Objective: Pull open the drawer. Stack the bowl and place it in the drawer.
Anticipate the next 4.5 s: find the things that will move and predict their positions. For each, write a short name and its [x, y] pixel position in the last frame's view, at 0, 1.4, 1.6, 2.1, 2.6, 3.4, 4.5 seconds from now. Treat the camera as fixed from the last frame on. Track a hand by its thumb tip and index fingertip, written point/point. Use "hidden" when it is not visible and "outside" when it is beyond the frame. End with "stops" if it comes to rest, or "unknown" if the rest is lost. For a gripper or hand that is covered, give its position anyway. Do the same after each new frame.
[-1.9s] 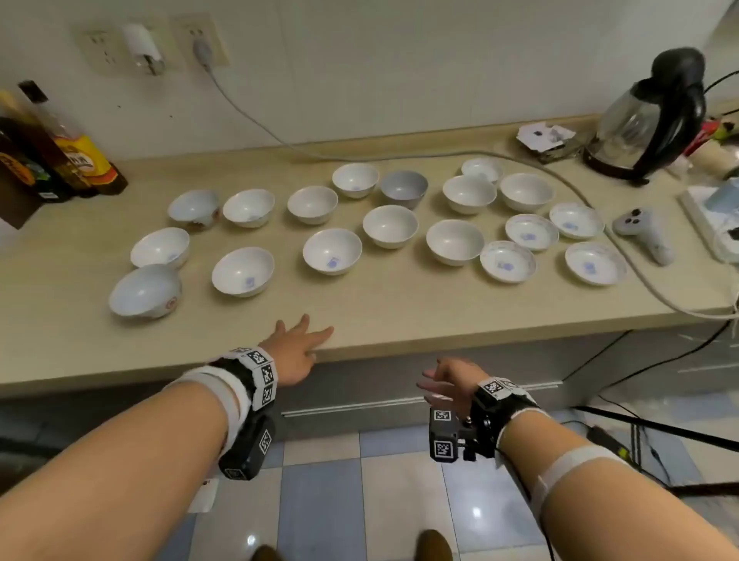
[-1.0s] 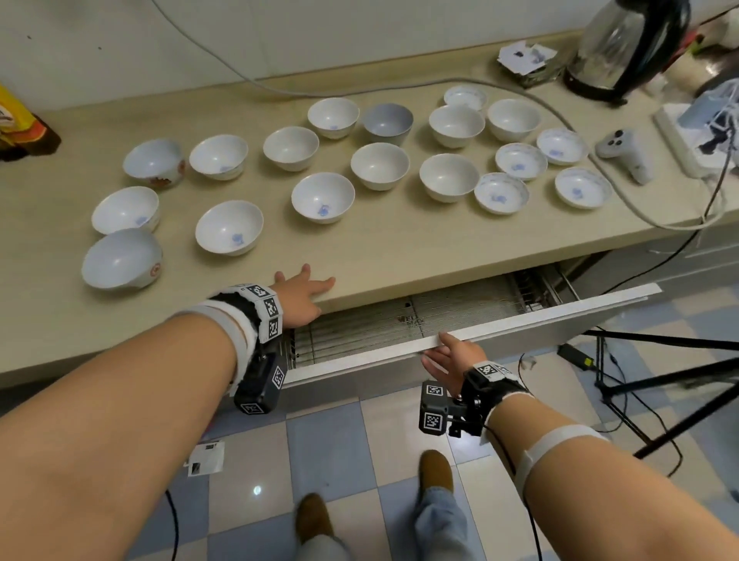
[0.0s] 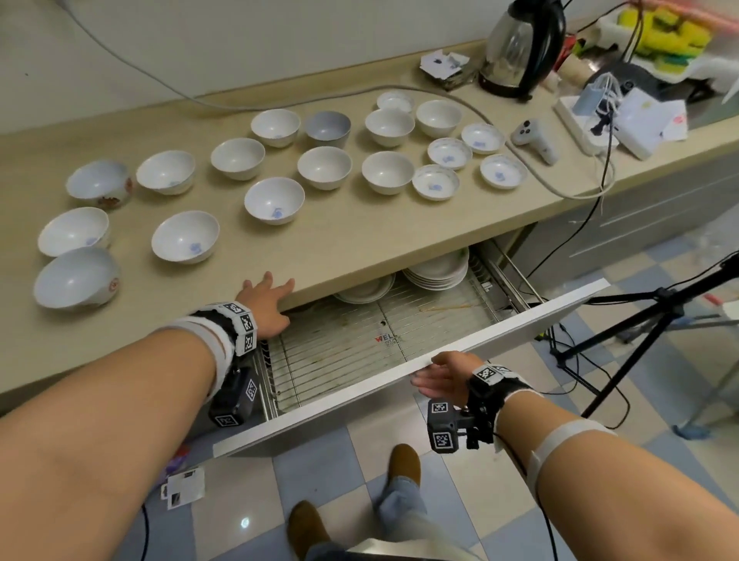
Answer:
white bowl with blue motif: [186, 237] [174, 216] [98, 186] [54, 223] [69, 229] [164, 205] hidden
white bowl with blue motif: [274, 200] [253, 196] [199, 156] [163, 156] [163, 167] [167, 155] [181, 203]
white bowl with blue motif: [74, 231] [74, 231] [74, 231] [74, 231] [78, 242] [168, 221] hidden
left hand: [284, 319]/[292, 279] [149, 238]/[148, 227] [72, 206]/[65, 195] [25, 239]/[27, 233] [34, 240]/[46, 237] [127, 208]/[138, 201] [158, 218]/[162, 206]
right hand: [433, 363]/[426, 372] [270, 198]/[267, 188] [224, 163]/[216, 149] [172, 160]/[185, 151] [173, 165]/[183, 157] [185, 144]/[176, 138] [189, 199]/[198, 203]

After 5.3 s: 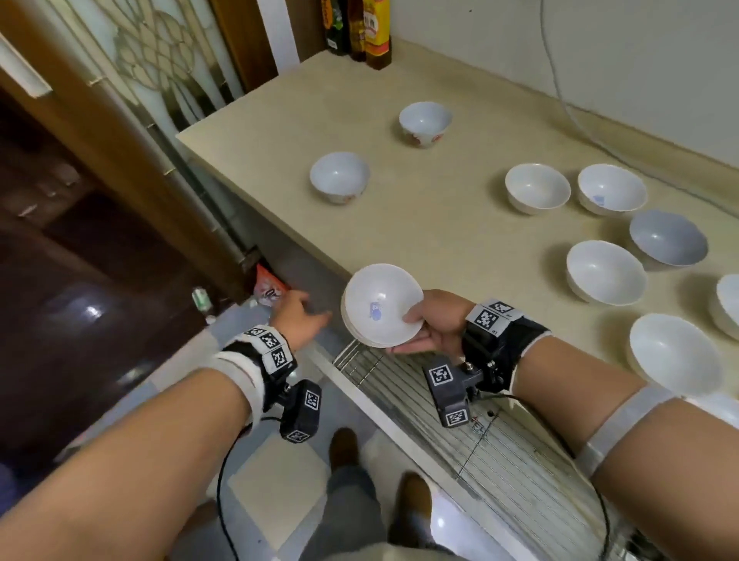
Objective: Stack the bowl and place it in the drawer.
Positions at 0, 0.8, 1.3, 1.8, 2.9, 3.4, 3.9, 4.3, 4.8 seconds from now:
white bowl with blue motif: [383, 304] [393, 381] [372, 388] [367, 385] [374, 377] stops
pale blue bowl with red pattern: [339, 177] [339, 177] [339, 177] [339, 177] [372, 147] [422, 95] [426, 109] [438, 114] [488, 157]
pale blue bowl with red pattern: [425, 123] [425, 123] [425, 123] [425, 123] [425, 123] [425, 123] [425, 123] [430, 144] [473, 189]
plain white bowl: [537, 187] [537, 187] [537, 187] [537, 187] [534, 187] [605, 149] [611, 172] [592, 173] [569, 174]
white bowl with blue motif: [611, 190] [611, 190] [611, 190] [611, 190] [611, 190] [611, 190] [611, 190] [582, 194] [548, 198]
left hand: [336, 308]/[315, 309] [308, 372]/[312, 379] [301, 381]/[305, 383] [309, 377]/[278, 361] [350, 159]/[355, 147] [406, 106]/[404, 105] [401, 116]/[403, 117] [416, 129]/[422, 120] [464, 158]/[473, 148]
right hand: [407, 325]/[398, 308] [403, 397]/[403, 391] [378, 403]/[379, 391] [380, 382]/[388, 386] [531, 207]/[535, 220] [592, 172]/[605, 181] [610, 189]/[609, 199] unknown

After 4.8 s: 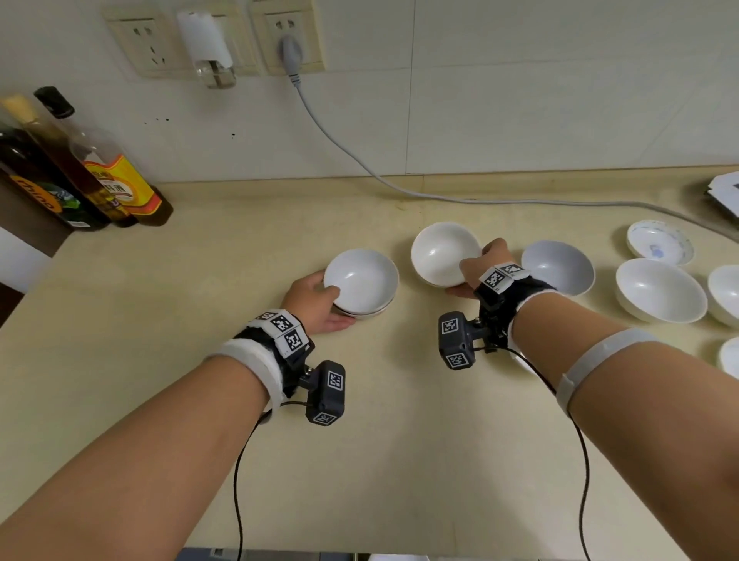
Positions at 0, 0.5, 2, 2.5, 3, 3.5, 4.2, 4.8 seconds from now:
pale blue bowl with red pattern: [361, 281] [375, 309] hidden hidden hidden hidden hidden hidden
pale blue bowl with red pattern: [364, 312] [377, 325] hidden hidden hidden hidden hidden hidden
plain white bowl: [446, 254] [380, 265] outside outside outside outside outside outside
white bowl with blue motif: [441, 283] [372, 300] hidden hidden hidden hidden hidden hidden
left hand: [337, 295]/[336, 273] [335, 269]/[346, 291] outside outside outside outside outside [577, 398]/[525, 376]
right hand: [457, 276]/[472, 258] [411, 265]/[408, 253] outside outside outside outside/[475, 559] outside outside

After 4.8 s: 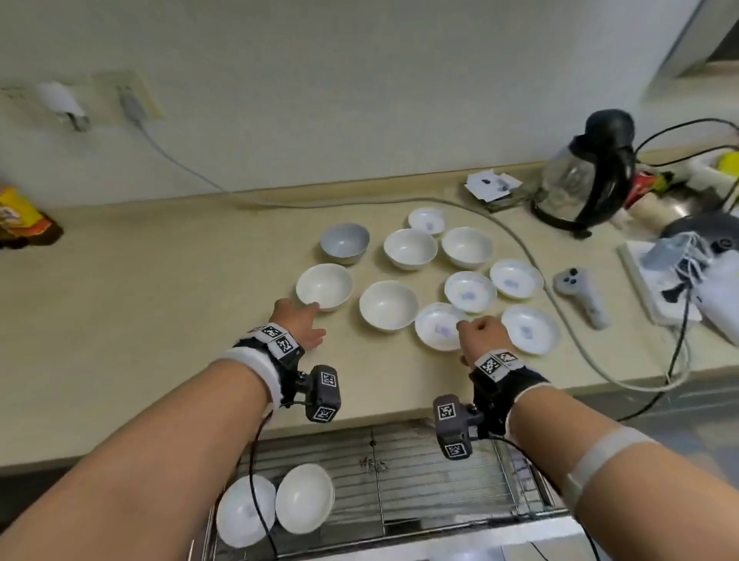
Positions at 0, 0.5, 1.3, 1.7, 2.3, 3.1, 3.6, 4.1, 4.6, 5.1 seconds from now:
grey-blue bowl: [344, 242] [344, 242] [344, 242] [350, 258] [386, 230] hidden hidden hidden hidden hidden
plain white bowl: [324, 287] [333, 285] [342, 235] [346, 238] [370, 213] hidden hidden hidden hidden hidden
plain white bowl: [388, 305] [388, 300] [411, 238] [411, 238] [413, 238] hidden hidden hidden hidden hidden
plain white bowl: [466, 246] [466, 246] [466, 246] [466, 246] [465, 247] [422, 225] [416, 231] stops
left hand: [319, 307]/[301, 305] [323, 300]/[314, 287] [326, 247]/[322, 234] [331, 245]/[326, 235] [357, 229]/[356, 218] [402, 237]/[404, 231] [387, 217]/[390, 228] [394, 223]/[394, 229] [397, 224]/[395, 226] [399, 221]/[396, 230]
right hand: [458, 324]/[462, 333] [411, 303]/[414, 303] [430, 248]/[432, 244] [433, 240]/[444, 246] [483, 251]/[491, 251] [450, 228]/[446, 224] [442, 230]/[439, 225] [426, 229]/[430, 229] [426, 232]/[430, 234] [428, 223]/[434, 225]

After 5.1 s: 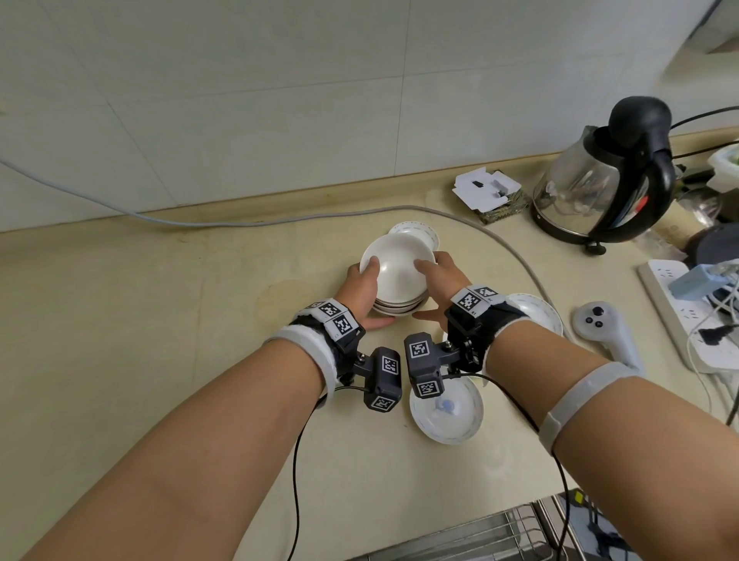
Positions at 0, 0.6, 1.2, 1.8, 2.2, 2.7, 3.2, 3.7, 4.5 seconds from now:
plain white bowl: [398, 312] [397, 318] [334, 455] hidden hidden hidden hidden hidden hidden
plain white bowl: [398, 267] [395, 272] [316, 420] outside outside outside outside outside outside
left hand: [377, 259]/[372, 265] [369, 274]/[369, 257] [292, 460]/[287, 424] outside outside outside outside outside outside
right hand: [416, 262]/[423, 258] [411, 279]/[413, 275] [363, 439]/[323, 411] outside outside outside outside/[354, 556] outside outside/[367, 551]

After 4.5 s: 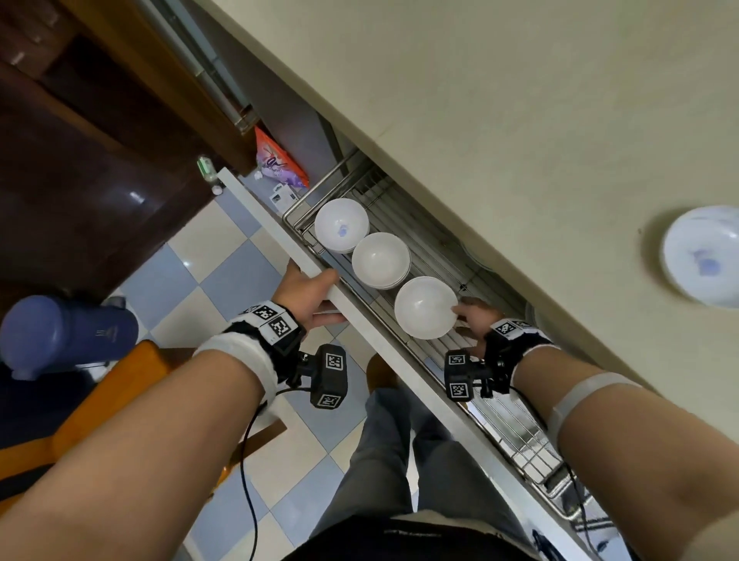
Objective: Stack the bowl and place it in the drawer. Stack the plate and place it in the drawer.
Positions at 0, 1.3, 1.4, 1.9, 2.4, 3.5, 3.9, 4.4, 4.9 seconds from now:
small white plate with blue motif: [704, 257] outside outside outside outside hidden hidden hidden hidden
small white plate with blue motif: outside outside outside outside outside outside outside outside [677, 256]
left hand: [340, 275]/[328, 264] [728, 282]/[708, 246] outside outside outside outside outside outside [624, 214]/[639, 206]
right hand: [450, 308]/[454, 299] outside outside outside outside outside outside outside [725, 287]/[694, 254]

